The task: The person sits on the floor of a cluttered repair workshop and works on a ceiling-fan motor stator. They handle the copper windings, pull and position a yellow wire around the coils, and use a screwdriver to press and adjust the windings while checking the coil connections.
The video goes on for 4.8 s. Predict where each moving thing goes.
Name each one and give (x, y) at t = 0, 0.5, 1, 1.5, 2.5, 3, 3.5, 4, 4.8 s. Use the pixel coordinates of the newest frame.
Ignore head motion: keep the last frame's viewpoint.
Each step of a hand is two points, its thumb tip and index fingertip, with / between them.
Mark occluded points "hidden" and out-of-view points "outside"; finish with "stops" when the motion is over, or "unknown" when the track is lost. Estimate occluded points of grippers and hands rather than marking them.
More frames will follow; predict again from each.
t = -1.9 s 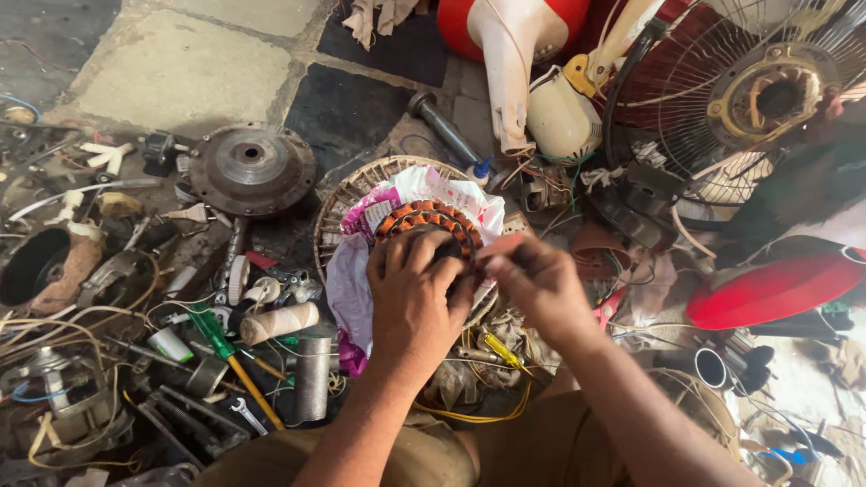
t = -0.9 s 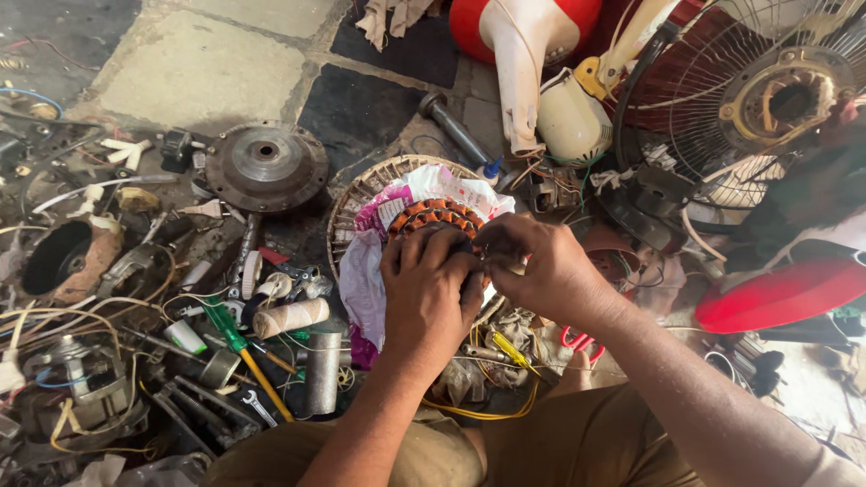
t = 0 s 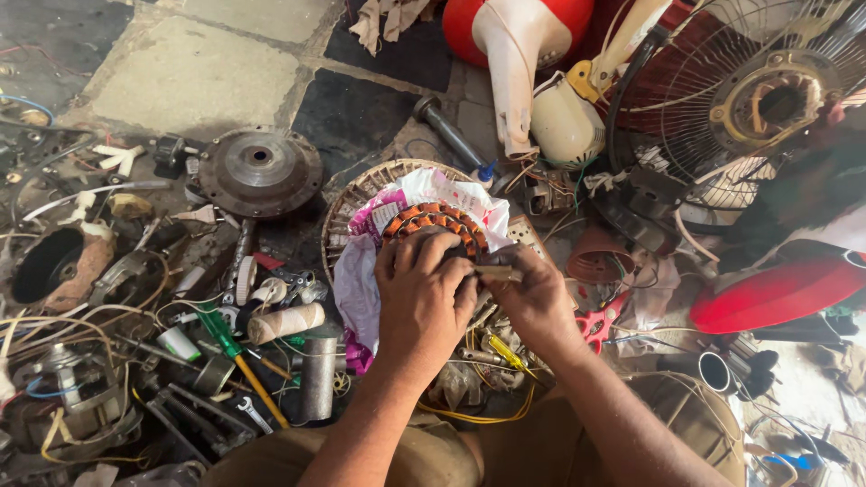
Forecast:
yellow two-lead wire: (480, 419) (480, 419) (480, 419) (480, 419) (480, 419) (480, 419) (480, 419) (480, 419) (517, 462)
small folded piece of sandpaper: (495, 272) (479, 265) (566, 272) (502, 273) (491, 275) hidden hidden hidden hidden
left hand: (475, 281)/(466, 268) (475, 284)/(469, 268) (475, 282)/(470, 273) (478, 284)/(473, 268) (472, 280)/(465, 267) (476, 281)/(468, 275) (479, 283)/(470, 274) (480, 284)/(473, 280) outside/(513, 482)
right hand: (485, 275)/(484, 267) (489, 285)/(485, 263) (587, 281)/(575, 268) (491, 287)/(487, 261) (494, 284)/(481, 266) (609, 242)/(596, 228) (522, 308)/(523, 287) (594, 237)/(607, 208) outside

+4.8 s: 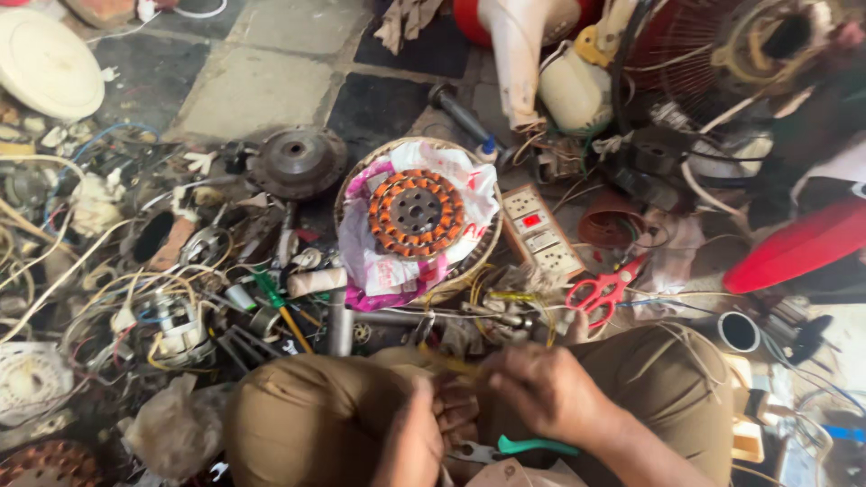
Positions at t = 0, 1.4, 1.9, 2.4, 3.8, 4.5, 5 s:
yellow two-lead wire: (453, 363) (586, 335) (479, 323) (467, 328) (387, 294) (491, 260) (504, 256)
left hand: (424, 380)/(453, 382) (450, 293)/(455, 290) (507, 416)/(510, 380) (467, 351)/(468, 338) (313, 241)/(316, 241) (454, 270)/(451, 266) (434, 202)/(430, 201)
right hand: (498, 379)/(495, 369) (669, 297)/(653, 305) (493, 352)/(490, 331) (471, 349)/(467, 354) (535, 232)/(552, 230) (490, 287)/(491, 289) (557, 255)/(549, 250)

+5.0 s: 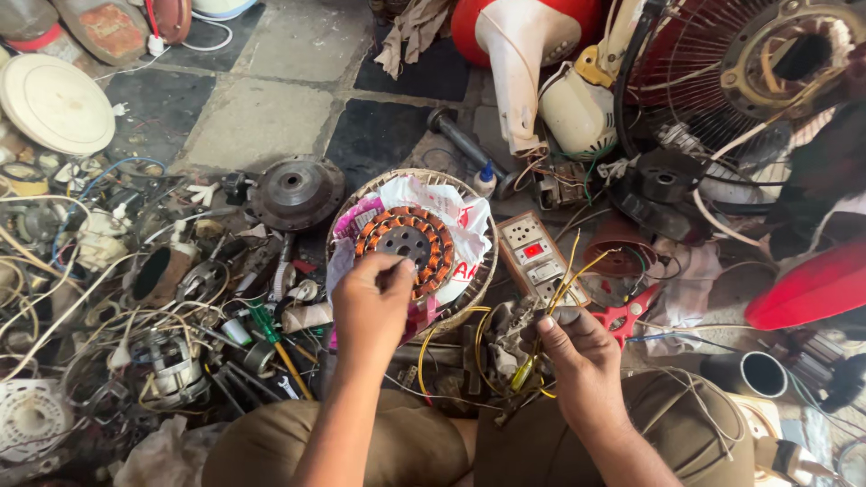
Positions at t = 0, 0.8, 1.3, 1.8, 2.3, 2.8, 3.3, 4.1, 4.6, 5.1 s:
yellow two-lead wire: (487, 325) (464, 331) (384, 358) (392, 333) (413, 333) (405, 330) stops
small folded piece of sandpaper: (566, 315) (485, 350) hidden hidden hidden hidden hidden hidden hidden hidden
left hand: (409, 264)/(406, 262) (459, 357)/(464, 356) (292, 256)/(286, 247) (312, 246)/(307, 238) (320, 245)/(315, 239) (316, 244)/(310, 237) stops
right hand: (547, 323)/(539, 316) (470, 373)/(469, 371) (537, 245)/(532, 226) (480, 250)/(465, 244) (487, 237)/(472, 229) stops

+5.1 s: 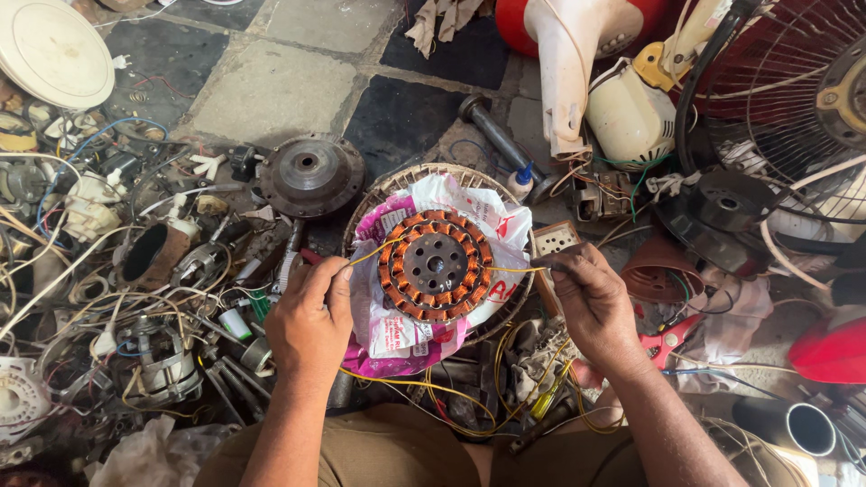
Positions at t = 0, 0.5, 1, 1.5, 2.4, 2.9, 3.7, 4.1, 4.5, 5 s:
yellow two-lead wire: (447, 390) (445, 393) (448, 394) (446, 393) (445, 392) (424, 404) outside outside (364, 440) (332, 419)
yellow tester screwdriver: (545, 400) (545, 400) (545, 400) (545, 400) (545, 400) (545, 400) (545, 400) (545, 400) (561, 399) (588, 396)
left hand: (345, 269)/(340, 261) (343, 272)/(338, 264) (344, 272)/(339, 265) (359, 284)/(355, 276) (356, 277)/(350, 270) (304, 313)/(324, 312) outside/(318, 486) (307, 433)/(313, 431) (260, 331)/(266, 336) (264, 319)/(274, 324)
right hand: (552, 273)/(538, 264) (555, 274)/(538, 265) (562, 270)/(548, 260) (545, 283)/(533, 269) (553, 287)/(537, 273) (568, 342)/(569, 322) outside (576, 485)/(556, 461) (528, 432)/(528, 422) (557, 362)/(540, 371)

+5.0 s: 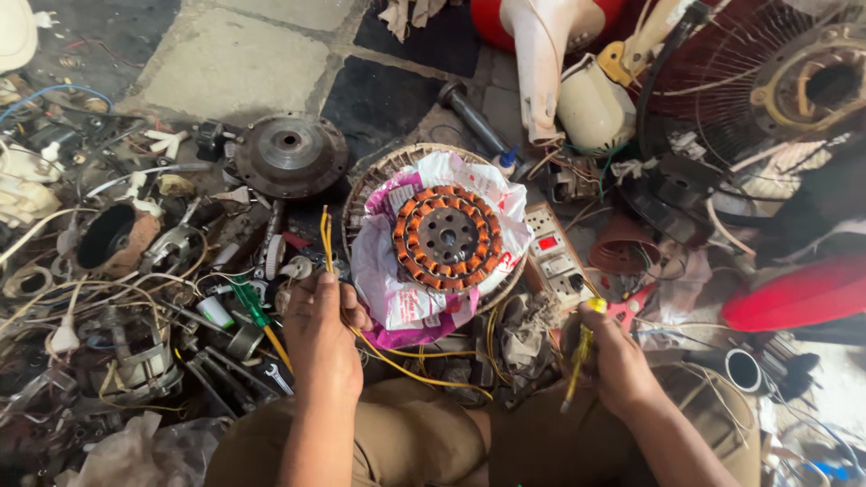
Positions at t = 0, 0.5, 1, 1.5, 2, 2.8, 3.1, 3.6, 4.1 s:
yellow two-lead wire: (399, 365) (401, 345) (404, 333) (404, 337) (407, 341) (417, 342) (419, 355) (427, 355) (426, 348)
yellow tester screwdriver: (583, 348) (541, 283) (535, 283) (531, 286) (525, 283) (571, 357) (538, 199) (462, 190) (585, 261)
left hand: (326, 274)/(334, 280) (338, 262)/(343, 265) (344, 253)/(349, 257) (344, 256)/(349, 260) (345, 257)/(353, 262) (350, 285)/(355, 281) (350, 302)/(352, 296) (362, 300)/(365, 296) (350, 273)/(355, 276)
right hand: (583, 307)/(564, 318) (488, 262)/(486, 255) (474, 263)/(475, 250) (470, 267)/(470, 254) (471, 267)/(472, 255) (520, 323)/(515, 315) (548, 224)/(540, 204) (505, 209)/(500, 194) (540, 256)/(536, 248)

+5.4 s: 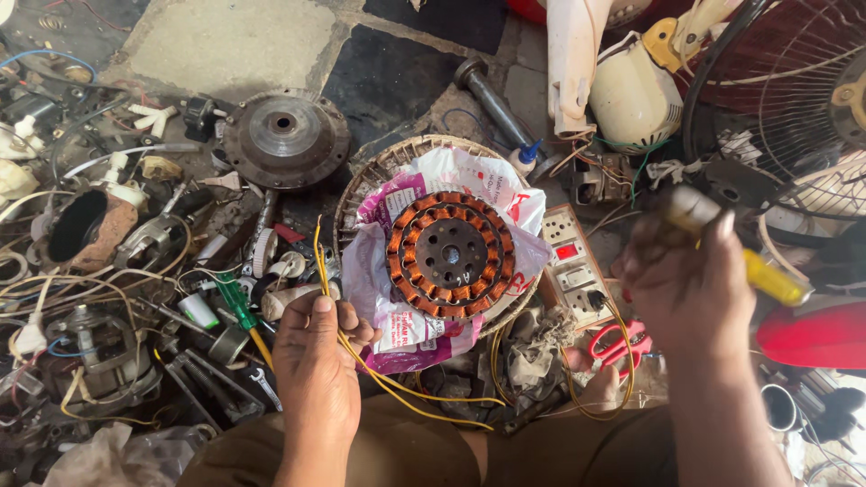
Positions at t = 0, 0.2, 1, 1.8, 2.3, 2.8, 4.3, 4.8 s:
yellow two-lead wire: (403, 399) (406, 402) (405, 392) (417, 396) (418, 394) (417, 388) (415, 393) (427, 356)
yellow tester screwdriver: (758, 271) (640, 307) (552, 297) (557, 297) (557, 297) (557, 291) (574, 284) (498, 468)
left hand: (323, 302)/(331, 299) (327, 303)/(334, 302) (334, 300)/(341, 299) (351, 301)/(359, 299) (353, 300)/(362, 297) (357, 297)/(367, 296) (355, 300)/(365, 296) (427, 389)/(428, 367)
right hand: (713, 225)/(670, 216) (569, 306)/(567, 295) (486, 303)/(492, 289) (489, 303)/(496, 289) (490, 302)/(496, 289) (489, 298)/(497, 284) (503, 298)/(510, 287) (454, 428)/(449, 409)

